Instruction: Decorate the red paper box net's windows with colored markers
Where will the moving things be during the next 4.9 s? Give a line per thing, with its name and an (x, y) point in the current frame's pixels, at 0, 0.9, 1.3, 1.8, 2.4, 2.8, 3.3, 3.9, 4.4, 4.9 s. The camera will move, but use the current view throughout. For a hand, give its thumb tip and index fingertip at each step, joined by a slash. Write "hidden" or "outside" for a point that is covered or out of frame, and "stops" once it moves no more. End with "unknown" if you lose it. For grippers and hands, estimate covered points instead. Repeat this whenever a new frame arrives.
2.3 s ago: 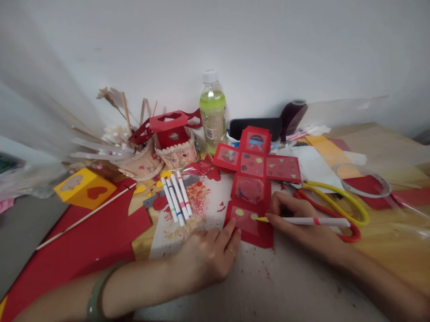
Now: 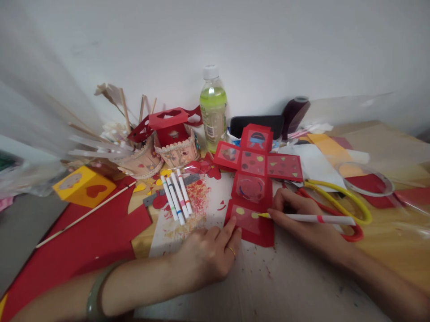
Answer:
red paper box net: (253, 179) (253, 179) (253, 179) (253, 179) (253, 179) (253, 179) (253, 179) (252, 179) (245, 185) (240, 187)
left hand: (230, 243)/(238, 232) (231, 243)/(239, 232) (231, 243)/(239, 232) (232, 243)/(239, 232) (232, 244)/(238, 231) (230, 242)/(238, 231) (230, 243)/(238, 231) (231, 243)/(238, 231) (240, 263)/(248, 249) (241, 266)/(251, 254)
right hand: (268, 208)/(285, 217) (267, 206)/(282, 215) (266, 209)/(280, 217) (264, 209)/(279, 217) (268, 208)/(284, 217) (268, 208)/(285, 217) (265, 207)/(281, 217) (270, 201)/(285, 214) (265, 199)/(278, 213) (263, 203)/(277, 212)

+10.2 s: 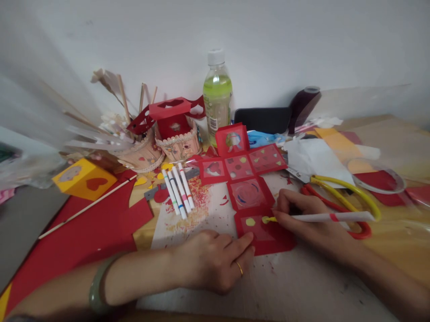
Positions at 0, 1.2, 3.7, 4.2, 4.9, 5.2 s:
yellow-tipped white marker: (320, 217) (319, 217) hidden (210, 201) stops
white marker with blue band: (177, 195) (177, 195) (177, 195) (183, 194) (180, 194) (233, 147)
white marker with green band: (171, 192) (171, 192) (171, 192) (171, 192) (151, 222) (115, 285)
white marker with pink band: (181, 190) (181, 190) (181, 190) (190, 194) (184, 203) (184, 203)
left hand: (242, 260)/(251, 250) (246, 265)/(255, 253) (174, 168)/(178, 167) (175, 176)/(177, 170) (160, 180)/(164, 181) (193, 176)/(194, 174)

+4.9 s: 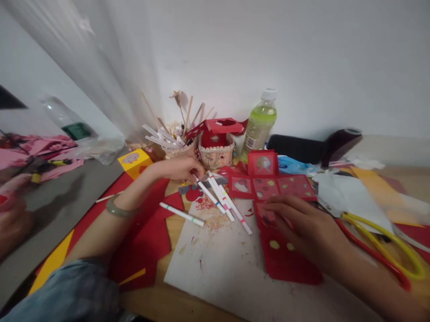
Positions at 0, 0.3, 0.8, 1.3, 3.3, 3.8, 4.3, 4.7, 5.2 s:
white marker with blue band: (211, 197) (282, 168) (269, 124) (202, 70) hidden (337, 265) (332, 269) stops
white marker with green band: (182, 214) (174, 249) (159, 247) (221, 200) (216, 195) stops
left hand: (196, 180)/(198, 182) (238, 184)/(238, 182) (237, 154)/(233, 152) (208, 121)/(204, 123) (271, 272)/(257, 259) (267, 289)/(266, 275) (264, 286)/(264, 274) stops
right hand: (275, 212)/(264, 210) (270, 214)/(265, 188) (163, 283)/(171, 258) (242, 225)/(243, 225) unknown

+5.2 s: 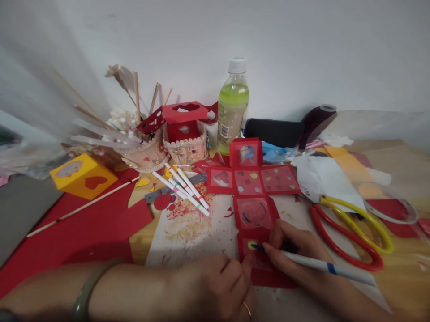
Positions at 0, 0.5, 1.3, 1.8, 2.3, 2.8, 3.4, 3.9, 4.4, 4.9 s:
white marker with blue band: (314, 264) (318, 260) (335, 258) (333, 259) (333, 260) (333, 259) (359, 247) (376, 241) outside outside
small white marker cap: hidden hidden hidden hidden hidden hidden hidden hidden (256, 305) (252, 296)
left hand: (248, 297)/(247, 279) (248, 297)/(248, 280) (252, 298)/(249, 283) (253, 298)/(248, 282) (253, 297)/(248, 283) (249, 296)/(247, 283) (250, 296)/(249, 281) (252, 296)/(255, 284) outside/(243, 294) outside/(242, 290)
right hand: (265, 243)/(279, 258) (267, 237)/(282, 253) (278, 239)/(297, 251) (277, 240)/(294, 252) (276, 240)/(294, 253) (278, 240)/(295, 253) (291, 222)/(317, 244) (324, 209)/(325, 231) (413, 310)/(373, 308) outside

